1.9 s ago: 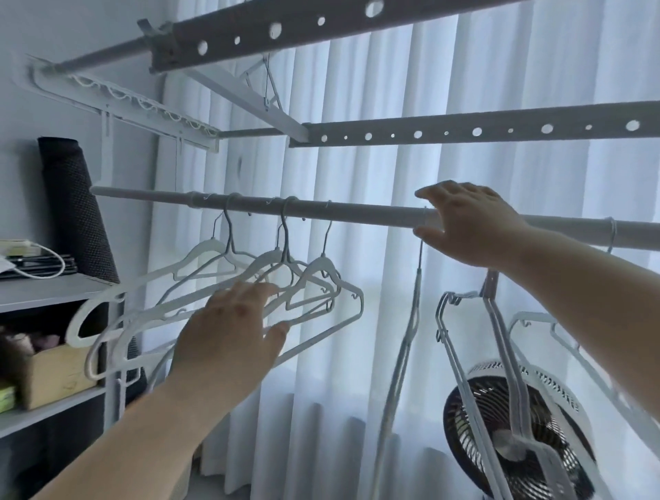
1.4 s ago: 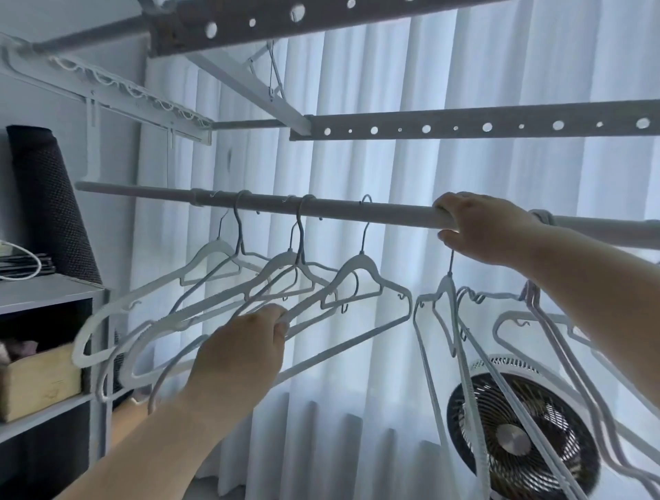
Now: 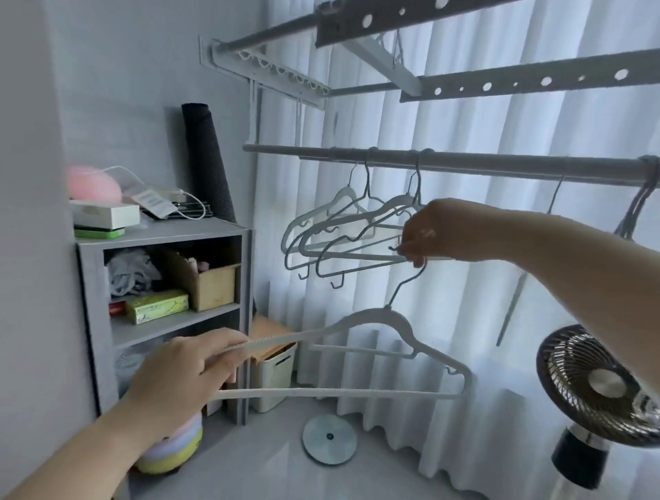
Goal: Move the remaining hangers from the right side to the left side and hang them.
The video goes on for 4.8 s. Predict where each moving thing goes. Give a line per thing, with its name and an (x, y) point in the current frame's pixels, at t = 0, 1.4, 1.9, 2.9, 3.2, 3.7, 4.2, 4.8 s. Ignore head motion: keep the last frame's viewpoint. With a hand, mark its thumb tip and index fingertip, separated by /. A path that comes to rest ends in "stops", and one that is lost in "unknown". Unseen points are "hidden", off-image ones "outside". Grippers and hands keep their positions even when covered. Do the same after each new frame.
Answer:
white plastic hanger: (519, 289) (519, 289) (531, 281) (555, 281) (545, 281) (525, 271) stops
white plastic hanger: (351, 356) (273, 409) (400, 307) (476, 256) (476, 263) (477, 252) stops
gray wire hanger: (376, 245) (376, 245) (376, 245) (376, 245) (376, 245) (376, 245) (385, 243) (429, 255)
left hand: (249, 347)/(257, 357) (268, 415)/(287, 389) (398, 309)/(410, 302) (489, 227)/(500, 222) (489, 237)/(503, 233) (391, 202)/(395, 199) (351, 229)/(350, 239) (347, 217)/(345, 230)
right hand: (392, 247)/(403, 261) (340, 277)/(338, 292) (559, 179)/(551, 185) (562, 179)/(571, 150) (556, 181)/(565, 151) (518, 163)/(524, 125) (415, 163)/(420, 146) (450, 159)/(446, 153)

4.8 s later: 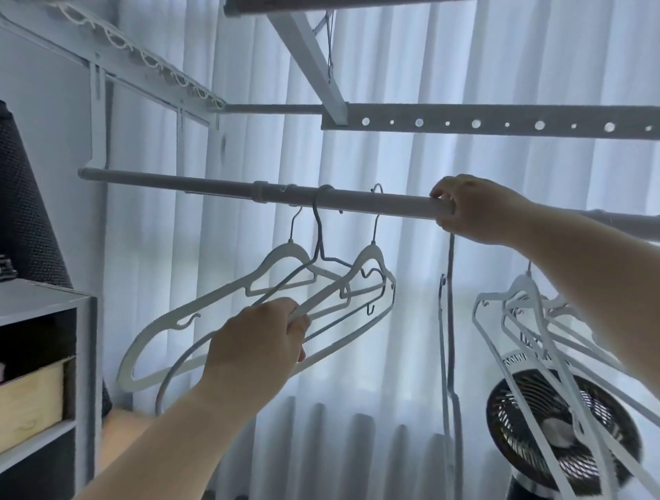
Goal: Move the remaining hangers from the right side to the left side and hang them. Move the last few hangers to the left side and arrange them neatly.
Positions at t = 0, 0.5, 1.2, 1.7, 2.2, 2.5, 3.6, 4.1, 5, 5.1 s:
white plastic hanger: (330, 309) (343, 349) (308, 477) outside hidden hidden (304, 345) (326, 331) (372, 358) (372, 358)
gray wire hanger: (450, 361) (488, 376) (545, 408) (545, 408) (545, 408) (545, 408) (511, 393) (488, 377) (459, 349) (459, 349)
gray wire hanger: (273, 314) (273, 314) (273, 314) (273, 314) (273, 314) (273, 314) (273, 314) (273, 314) (278, 347) (282, 349)
left hand: (302, 306)/(302, 330) (322, 329)/(324, 349) (175, 492)/outside outside unknown
right hand: (441, 208)/(427, 197) (454, 220)/(440, 198) (357, 289)/(344, 288) (367, 495)/outside outside outside (453, 235)/(445, 194) (443, 234)/(437, 198) (305, 197)/(304, 172) (295, 208)/(299, 181)

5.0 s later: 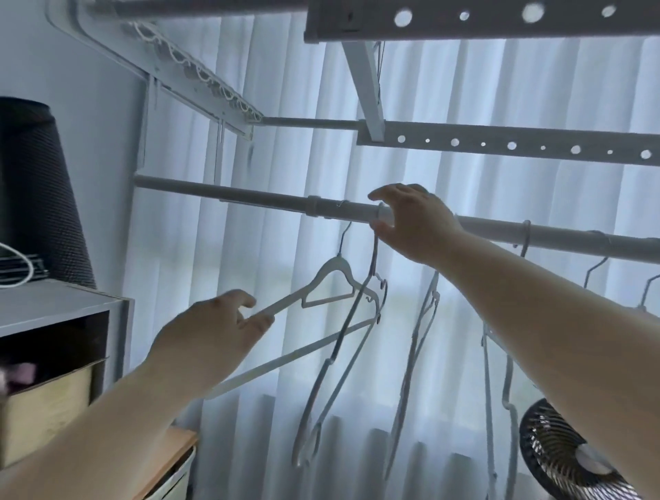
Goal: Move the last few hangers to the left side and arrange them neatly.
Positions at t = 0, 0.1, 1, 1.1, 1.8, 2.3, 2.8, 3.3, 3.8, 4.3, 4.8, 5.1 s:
white plastic hanger: (415, 366) (415, 366) (415, 366) (415, 366) (415, 366) (415, 366) (415, 366) (415, 366) (495, 383) (423, 363) stops
gray wire hanger: (345, 361) (344, 363) (381, 377) (378, 375) (378, 375) (378, 375) (378, 375) (423, 368) (388, 357) stops
white plastic hanger: (299, 325) (296, 318) (302, 384) (288, 398) outside outside outside (253, 389) (367, 341) (389, 361) (389, 361) (372, 332)
left hand: (269, 307)/(261, 308) (263, 310)/(257, 338) (242, 363)/(237, 389) (212, 387)/(195, 416) unknown
right hand: (370, 216)/(366, 191) (355, 225)/(357, 199) (375, 245)/(365, 214) (359, 255)/(347, 223) (268, 380)/(276, 423) (215, 297)/(205, 337) (258, 266)/(230, 291) (382, 224)/(382, 217) (462, 243)/(459, 211) (460, 250)/(459, 207) (458, 256)/(457, 214) (435, 278)/(448, 235)

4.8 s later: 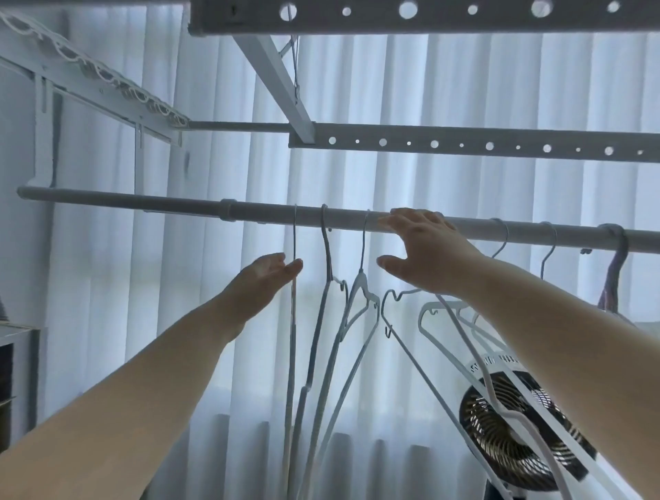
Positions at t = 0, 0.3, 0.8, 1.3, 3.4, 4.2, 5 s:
white plastic hanger: (345, 371) (345, 371) (345, 371) (377, 377) outside hidden hidden
gray wire hanger: (315, 376) (315, 376) (315, 376) (333, 386) outside outside outside
white plastic hanger: (291, 376) (275, 340) (252, 356) (306, 382) outside outside outside
bunch of gray wire hangers: (595, 352) (595, 352) (595, 352) (595, 352) outside outside outside
left hand: (301, 258)/(290, 249) (313, 251)/(310, 244) (318, 256)/(317, 253) (360, 257)/(361, 257) outside outside outside
right hand: (373, 252)/(373, 209) (348, 276)/(364, 231) (253, 437)/(321, 332) (335, 475)/(318, 434) outside unknown

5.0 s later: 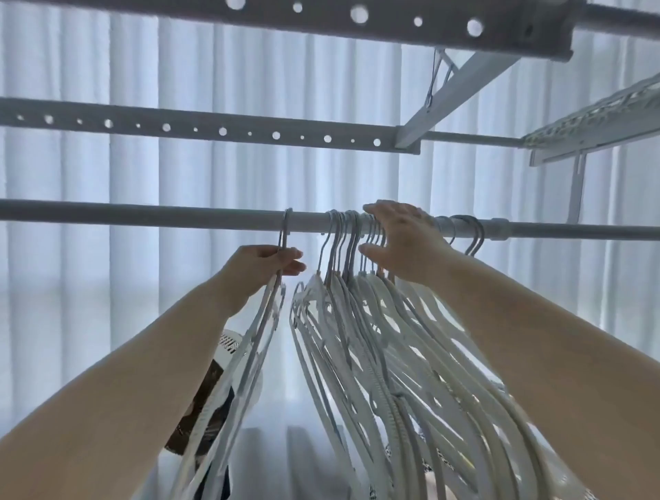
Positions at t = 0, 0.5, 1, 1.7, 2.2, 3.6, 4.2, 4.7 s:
gray wire hanger: (247, 381) (326, 370) stops
white plastic hanger: (232, 381) (323, 367) stops
bunch of gray wire hangers: (382, 381) (391, 366) (404, 360) (404, 360) (404, 360) (385, 377) (397, 370) (374, 370)
bunch of white plastic hangers: (449, 376) (458, 369) (463, 364) (412, 370) (431, 374) (432, 378) (452, 378) (437, 379)
left hand: (296, 248)/(305, 255) (274, 229)/(265, 256) (386, 232)/(368, 210) (358, 237)/(347, 192) (353, 241)/(341, 221) (396, 241)/(379, 204) (428, 238)/(410, 197) (425, 245)/(404, 203)
right hand: (360, 242)/(362, 201) (366, 241)/(374, 200) (396, 244)/(393, 203) (387, 246)/(390, 203) (398, 245)/(397, 208) (405, 244)/(400, 203) (442, 243)/(441, 195) (452, 243)/(447, 198)

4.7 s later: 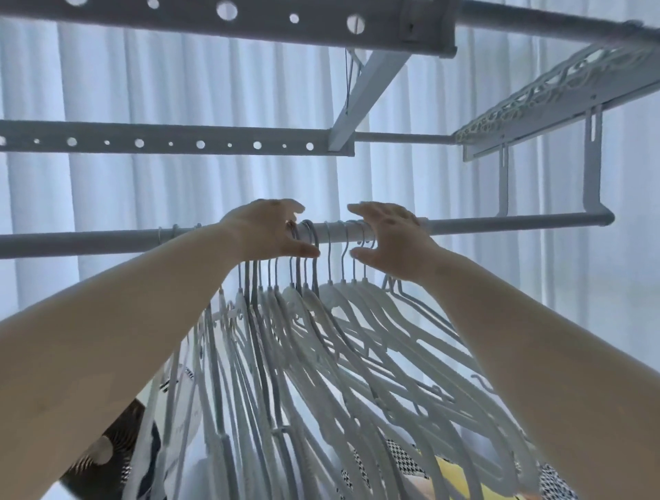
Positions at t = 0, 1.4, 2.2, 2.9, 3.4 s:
bunch of gray wire hangers: (270, 397) (291, 401) (272, 403) (260, 407) (258, 408)
bunch of white plastic hangers: (387, 381) (402, 386) (366, 386) (349, 382) (355, 382)
left hand: (320, 252)/(304, 208) (276, 253)/(259, 211) (228, 253)/(216, 206) (249, 255)/(235, 203) (249, 258)/(239, 212)
right hand: (347, 248)/(343, 201) (374, 229)/(371, 221) (316, 233)/(303, 204) (265, 248)/(255, 210) (274, 248)/(263, 214)

